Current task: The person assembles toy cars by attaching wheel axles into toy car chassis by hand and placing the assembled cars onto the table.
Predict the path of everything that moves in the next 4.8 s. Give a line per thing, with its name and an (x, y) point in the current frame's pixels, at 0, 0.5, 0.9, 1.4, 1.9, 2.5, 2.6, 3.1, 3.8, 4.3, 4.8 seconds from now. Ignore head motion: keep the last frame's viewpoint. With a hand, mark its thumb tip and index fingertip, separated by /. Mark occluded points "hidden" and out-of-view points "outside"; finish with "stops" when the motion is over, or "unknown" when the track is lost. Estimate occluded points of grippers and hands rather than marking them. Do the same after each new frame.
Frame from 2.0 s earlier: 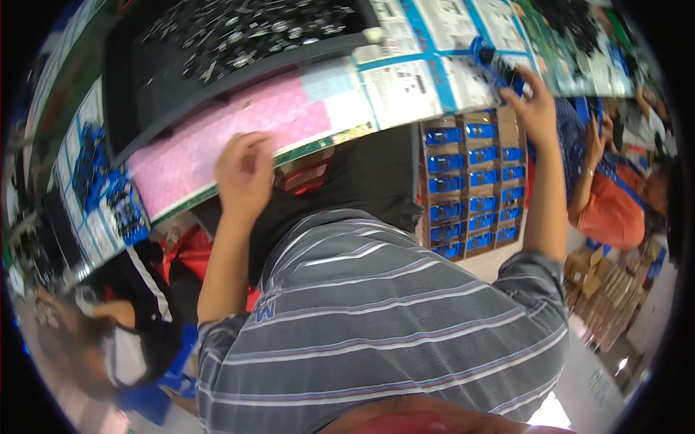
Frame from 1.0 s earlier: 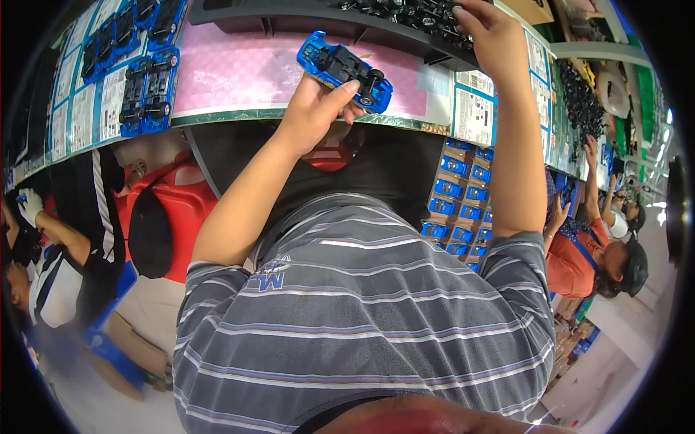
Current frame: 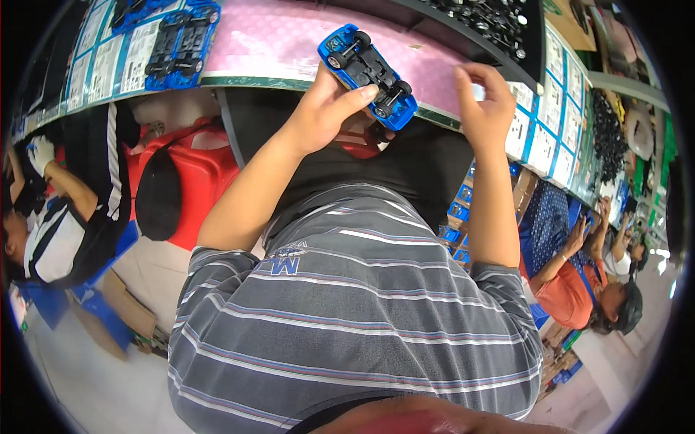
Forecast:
blue toy car: (367, 77) (118, 78) (143, 57) (145, 53) (148, 46) hidden hidden hidden hidden hidden hidden
blue toy car: hidden hidden hidden hidden (590, 158) (590, 158) (590, 158) (582, 153) (522, 136) (425, 80) (390, 77)
axle with black wheels: (347, 50) (103, 69) (144, 35) hidden hidden hidden hidden hidden hidden hidden hidden
left hand: (373, 87)/(370, 55) (111, 86)/(117, 73) (131, 53)/(135, 51) (201, 35)/(199, 15) (353, 50)/(355, 40) (337, 52)/(342, 43) (333, 51)/(338, 42) (320, 47)/(323, 40) (429, 127)/(436, 103) (421, 100)/(422, 95) (407, 91)/(407, 93)
right hand: (460, 72)/(465, 69) (474, 77)/(476, 77) (470, 77)/(472, 77) (482, 80)/(485, 80) (503, 19)/(507, 18) (541, 133)/(546, 135) (544, 139)/(547, 141) (583, 170)/(592, 161) (518, 163)/(539, 150) (444, 119)/(468, 81) (517, 40)/(517, 28)

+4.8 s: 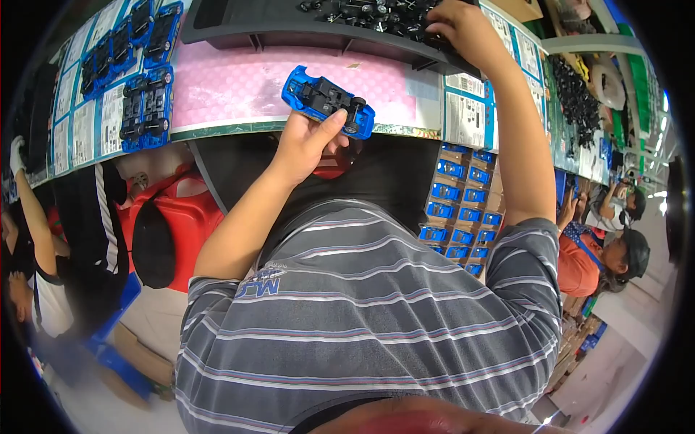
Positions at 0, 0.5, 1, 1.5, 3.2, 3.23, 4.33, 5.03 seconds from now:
blue toy car: (328, 103) (348, 107) (328, 115) (117, 162) (117, 126) stops
axle with black wheels: (430, 26) (334, 100) (314, 107) (93, 161) hidden hidden hidden hidden
left hand: (349, 111)/(352, 112) (363, 136)/(359, 137) (345, 142)/(338, 121) (111, 171)/(110, 154) (231, 87)/(224, 68) (258, 83)/(255, 64) (269, 87)/(264, 76) (265, 87)/(261, 76)
right hand: (447, 31)/(444, 19) (330, 121)/(350, 92) (330, 125)/(347, 93) (412, 78)/(418, 79) (459, 23)/(469, 26) (447, 13)/(462, 20) (481, 105)/(497, 96) (545, 138)/(556, 136)

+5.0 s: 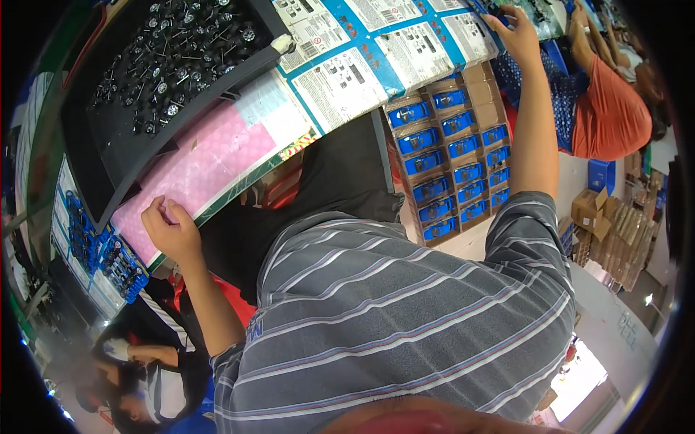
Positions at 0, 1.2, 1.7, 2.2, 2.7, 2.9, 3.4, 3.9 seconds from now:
blue toy car: (489, 13) (198, 224) (199, 226) (201, 227) (200, 226) (175, 265) (119, 309) (118, 271)
axle with black wheels: hidden (241, 35) (249, 23) (195, 135) (186, 239) (168, 247) (106, 315) hidden
left hand: (172, 202)/(164, 196) (224, 212)/(228, 195) unknown
right hand: (490, 18)/(504, 6) (245, 32)/(241, 16) (231, 16)/(247, 10) (201, 142)/(185, 118) (210, 249)/(188, 229) (217, 178)/(212, 167) (253, 117)/(250, 111) (259, 115)/(258, 111)

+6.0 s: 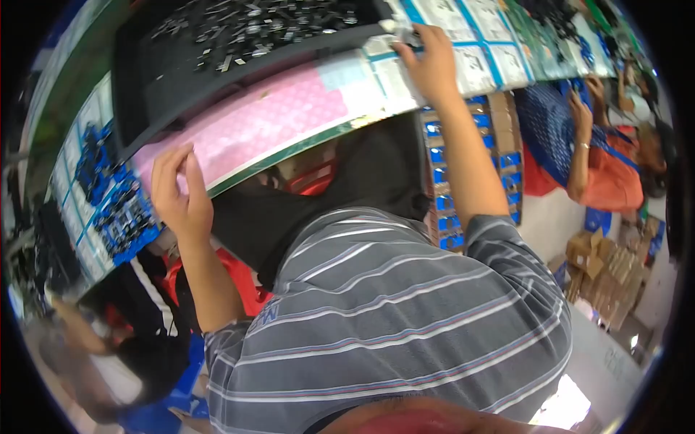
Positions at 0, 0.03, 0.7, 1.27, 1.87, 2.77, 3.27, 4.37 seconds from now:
blue toy car: (585, 52) (585, 52) (585, 52) (585, 52) (525, 42) (518, 36) (320, 113) (243, 153)
axle with black wheels: (408, 39) (411, 40) (411, 44) (382, 33) hidden hidden hidden (242, 147)
left hand: (192, 154)/(191, 144) (187, 149)/(185, 139) (203, 7)/(182, 14) outside (310, 104)/(312, 99) (263, 109)/(262, 109) (337, 125)/(340, 114) (294, 155)/(284, 137)
right hand: (398, 45)/(416, 26) (401, 45)/(418, 27) (399, 52)/(407, 27) (377, 38)/(384, 14) (523, 46)/(536, 47) (519, 54)/(528, 37) (350, 147)/(353, 95) (255, 166)/(255, 136)

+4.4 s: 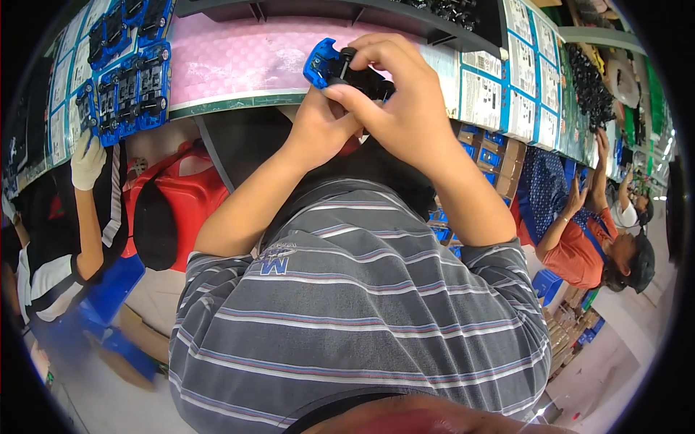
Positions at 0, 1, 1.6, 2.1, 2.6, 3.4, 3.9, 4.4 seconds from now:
blue toy car: (347, 74) (67, 147) (89, 119) (92, 111) stops
axle with black wheels: (342, 68) (50, 144) hidden hidden hidden hidden hidden hidden
axle with black wheels: hidden hidden hidden hidden (514, 35) (530, 50) (522, 54) (532, 94)
left hand: (374, 105)/(366, 84) (60, 152)/(65, 138) (81, 122)/(87, 117) (78, 121)/(76, 119) (202, 75)/(201, 63) (317, 67)/(318, 61) (317, 68)/(318, 62) (309, 68)/(308, 62)
right hand: (343, 94)/(365, 66) (417, 48)/(424, 54) (412, 51)/(419, 56) outside (496, 26)/(496, 23) (488, 14)/(499, 10) (515, 56)/(515, 47) (565, 115)/(578, 113)

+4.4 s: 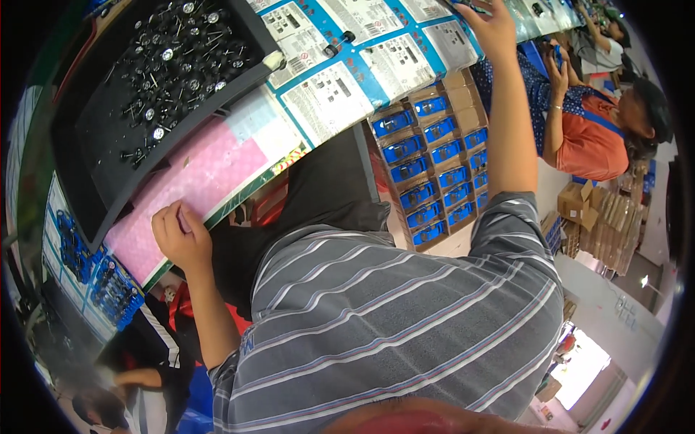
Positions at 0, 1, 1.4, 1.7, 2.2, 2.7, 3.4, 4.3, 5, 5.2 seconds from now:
blue toy car: (471, 5) (268, 168) (238, 210) (229, 216) (202, 237) (156, 290) (111, 302) stops
blue toy car: hidden hidden hidden hidden hidden hidden (452, 13) (452, 13) (452, 13) (473, 19)
axle with black wheels: (339, 43) (339, 43) (234, 191) (200, 251) (184, 246) (132, 321) (100, 303) hidden hidden hidden
left hand: (184, 207)/(181, 203) (278, 164)/(280, 132) (264, 199)/(262, 172) (269, 215)/(267, 203) (225, 226)/(228, 211) (164, 291)/(147, 277) (107, 308)/(108, 302) (160, 213)/(156, 207) (165, 226)/(163, 220) (164, 221)/(161, 217)
right hand: (463, 9)/outside (356, 97)/(368, 54) (253, 191)/(239, 137) (231, 235)/(198, 200) (253, 228)/(230, 193) (247, 137)/(244, 121) (274, 89)/(274, 81) (231, 22)/(237, 13) (389, 61)/(400, 31) (472, 28)/(490, 13)

